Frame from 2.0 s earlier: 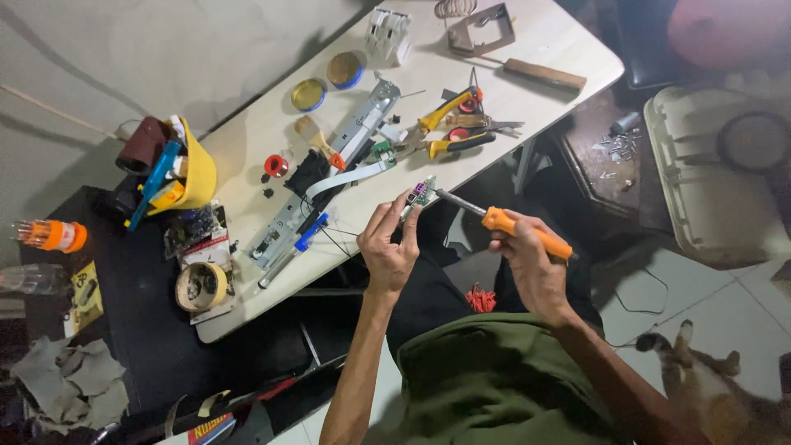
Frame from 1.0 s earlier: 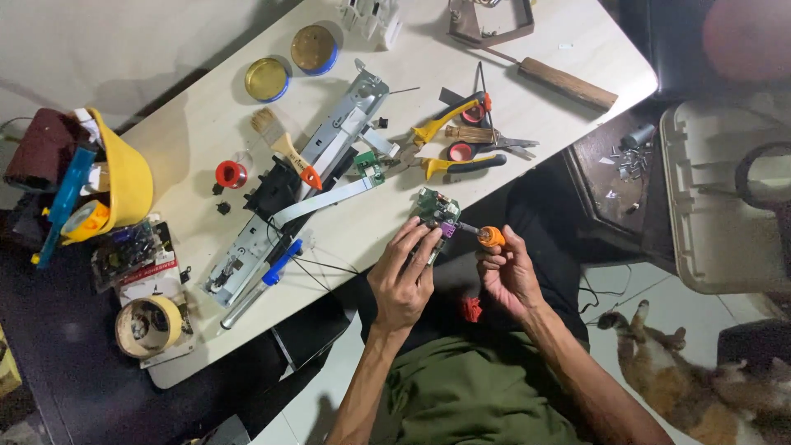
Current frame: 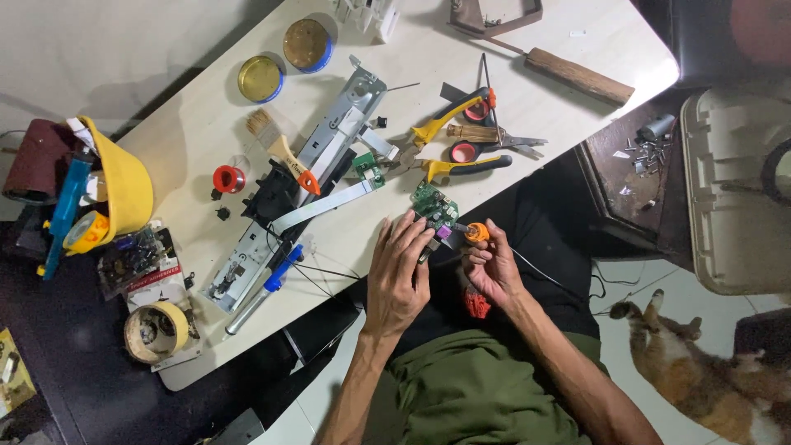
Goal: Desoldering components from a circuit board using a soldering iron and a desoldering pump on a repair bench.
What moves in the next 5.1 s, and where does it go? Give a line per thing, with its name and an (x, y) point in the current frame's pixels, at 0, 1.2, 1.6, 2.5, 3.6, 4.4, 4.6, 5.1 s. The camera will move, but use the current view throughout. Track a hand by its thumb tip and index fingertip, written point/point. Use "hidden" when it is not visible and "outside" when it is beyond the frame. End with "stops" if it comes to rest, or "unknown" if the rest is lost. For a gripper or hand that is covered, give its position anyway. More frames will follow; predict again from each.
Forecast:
blue and silver desoldering pump: (265, 289) (267, 297) (192, 322) (285, 246) (386, 212) (384, 215) stops
left hand: (424, 250)/(433, 230) (274, 291)/(268, 275) (186, 332)/(198, 317) (257, 251)/(263, 220) (389, 213)/(380, 182) (387, 216)/(378, 185) (388, 217)/(385, 193) (385, 219)/(388, 202)

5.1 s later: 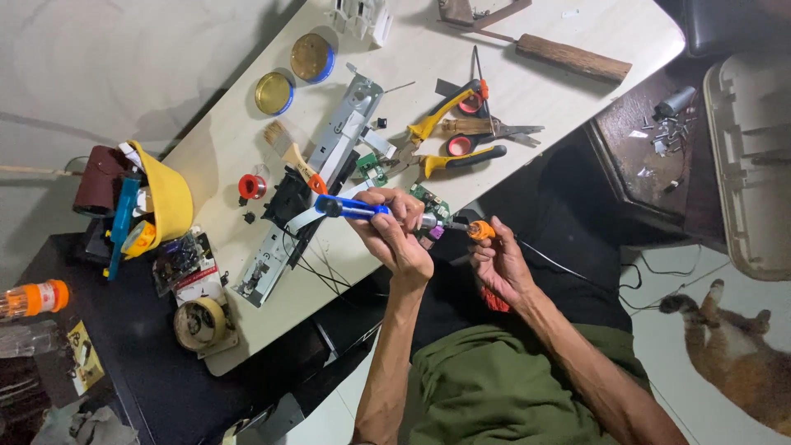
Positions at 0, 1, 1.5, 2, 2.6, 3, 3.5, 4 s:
orange soldering iron: (478, 230) (483, 227) (489, 229) (513, 232) (551, 232) (574, 255) (556, 356) (538, 347)
green circuit board: (426, 213) (426, 213) (423, 222) (414, 211) (450, 226) (421, 254) (422, 262) (428, 261)
blue and silver desoldering pump: (378, 214) (399, 231) (401, 232) (390, 244) (412, 310) (418, 348) (422, 344) (429, 340)
left hand: (380, 214)/(384, 198) (444, 254)/(396, 227) (438, 249)/(399, 219) (432, 238)/(380, 220) (495, 283)/(399, 274) (401, 308)/(440, 270) (389, 300)/(448, 271) (399, 291)/(445, 278)
right hand: (494, 219)/(477, 228) (499, 214)/(479, 223) (504, 216)/(489, 228) (528, 216)/(510, 229) (572, 218)/(545, 229) (632, 248)/(587, 237) (586, 386)/(568, 347) (563, 370)/(551, 339)

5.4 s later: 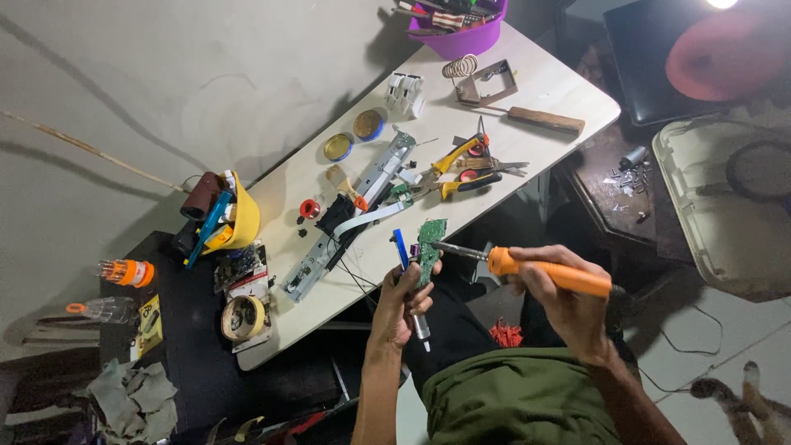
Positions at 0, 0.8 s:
green circuit board: (429, 250) (417, 239)
blue and silver desoldering pump: (412, 290) (387, 268)
right hand: (523, 266)/(512, 254) (523, 248)/(498, 245)

